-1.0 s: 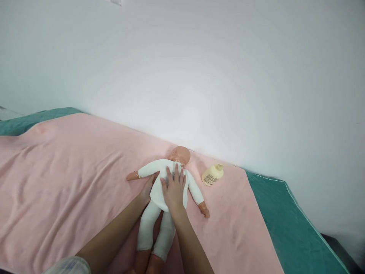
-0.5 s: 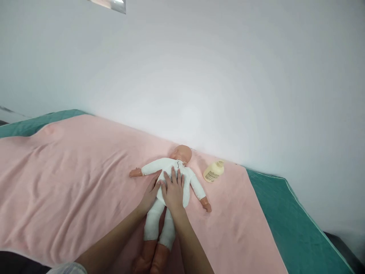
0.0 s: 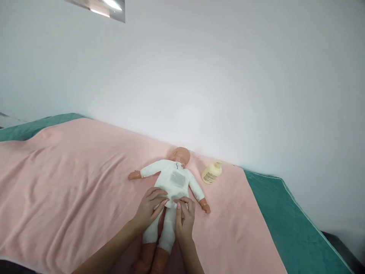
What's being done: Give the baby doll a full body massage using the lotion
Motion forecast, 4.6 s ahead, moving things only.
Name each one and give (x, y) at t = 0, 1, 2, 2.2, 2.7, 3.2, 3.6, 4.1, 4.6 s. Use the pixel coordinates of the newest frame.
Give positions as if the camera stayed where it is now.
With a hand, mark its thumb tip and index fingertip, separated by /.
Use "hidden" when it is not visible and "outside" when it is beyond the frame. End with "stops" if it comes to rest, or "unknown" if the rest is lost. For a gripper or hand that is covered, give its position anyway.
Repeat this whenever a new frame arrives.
left hand: (164, 200)/(169, 199) (170, 193)/(171, 196) (169, 193)/(172, 186) (170, 191)/(173, 187) (177, 174)/(178, 172) (174, 175)/(177, 170) (174, 175)/(177, 170) (174, 175)/(177, 168) (164, 187)/(169, 188)
right hand: (180, 203)/(173, 199) (177, 195)/(171, 197) (178, 193)/(176, 188) (178, 192)/(174, 189) (181, 174)/(177, 171) (179, 175)/(177, 169) (178, 175)/(176, 170) (178, 176)/(176, 168) (181, 196)/(178, 188)

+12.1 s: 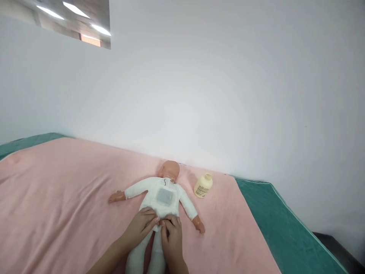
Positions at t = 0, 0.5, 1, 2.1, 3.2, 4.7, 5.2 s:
left hand: (158, 217)/(158, 226) (156, 207)/(158, 214) (156, 208)/(160, 210) (163, 188)/(164, 191) (164, 190)/(166, 186) (154, 213)/(158, 212) (155, 213)/(158, 208)
right hand: (164, 222)/(158, 226) (165, 215)/(159, 216) (167, 211)/(162, 214) (168, 191)/(165, 194) (167, 192)/(166, 185) (167, 214)/(161, 213) (167, 211)/(162, 210)

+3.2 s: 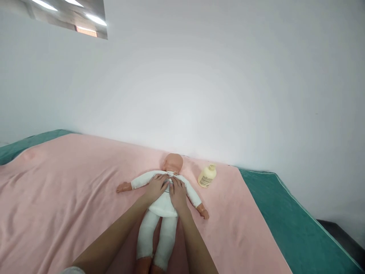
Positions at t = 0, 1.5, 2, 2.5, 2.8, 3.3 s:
left hand: (169, 181)/(171, 177) (161, 201)/(165, 201) (161, 201)/(165, 197) (163, 193)/(165, 194) (169, 182)/(171, 181) (170, 183)/(173, 177)
right hand: (172, 183)/(171, 176) (173, 202)/(167, 202) (173, 199)/(168, 199) (174, 194)/(170, 197) (176, 181)/(172, 181) (174, 183)/(172, 176)

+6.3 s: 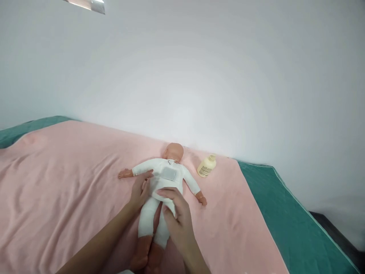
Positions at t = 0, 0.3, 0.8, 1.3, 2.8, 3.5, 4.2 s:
left hand: (149, 178)/(153, 176) (158, 190)/(161, 195) (160, 190)/(164, 190) (160, 187)/(164, 184) (171, 169)/(172, 170) (170, 168)/(172, 165) (163, 170)/(167, 169)
right hand: (166, 210)/(158, 197) (169, 198)/(164, 197) (170, 192)/(165, 192) (172, 189)/(166, 189) (175, 170)/(171, 171) (174, 169)/(172, 166) (180, 175)/(177, 170)

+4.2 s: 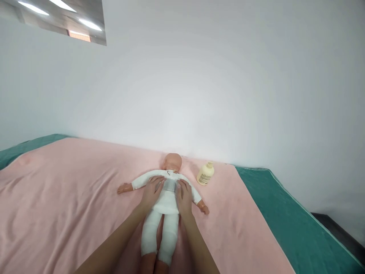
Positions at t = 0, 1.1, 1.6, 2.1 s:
left hand: (163, 181)/(167, 179) (158, 199)/(163, 204) (160, 194)/(164, 200) (161, 191)/(165, 196)
right hand: (180, 184)/(177, 180) (170, 203)/(168, 204) (175, 196)/(169, 198) (176, 192)/(170, 195)

